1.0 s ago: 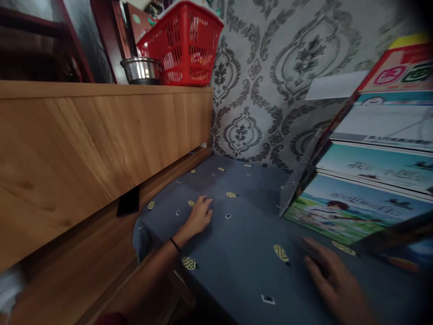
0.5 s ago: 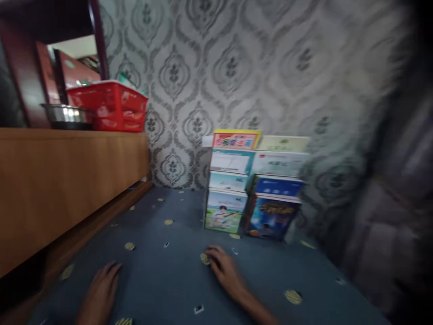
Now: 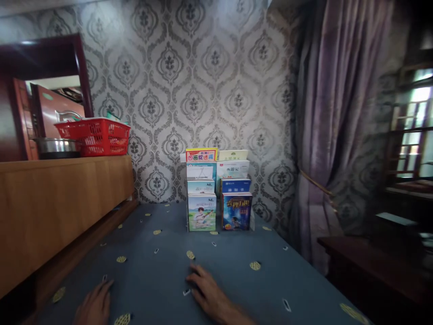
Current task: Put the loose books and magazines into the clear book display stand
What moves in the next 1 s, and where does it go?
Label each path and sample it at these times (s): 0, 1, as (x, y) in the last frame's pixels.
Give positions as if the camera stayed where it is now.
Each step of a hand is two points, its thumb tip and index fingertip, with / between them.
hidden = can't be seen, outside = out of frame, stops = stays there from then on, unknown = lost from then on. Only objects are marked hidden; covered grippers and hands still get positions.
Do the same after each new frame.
left hand: (104, 294)/(111, 284) (117, 289)/(123, 281)
right hand: (195, 292)/(186, 280) outside/(197, 314)

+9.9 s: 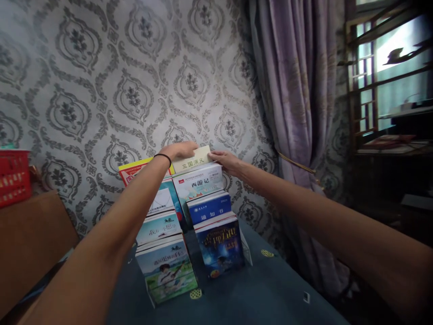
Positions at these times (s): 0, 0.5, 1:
left hand: (191, 157)/(195, 158) (193, 157)/(195, 159) (187, 148)/(192, 148)
right hand: (205, 156)/(205, 158) (207, 155)/(207, 160) (212, 148)/(208, 155)

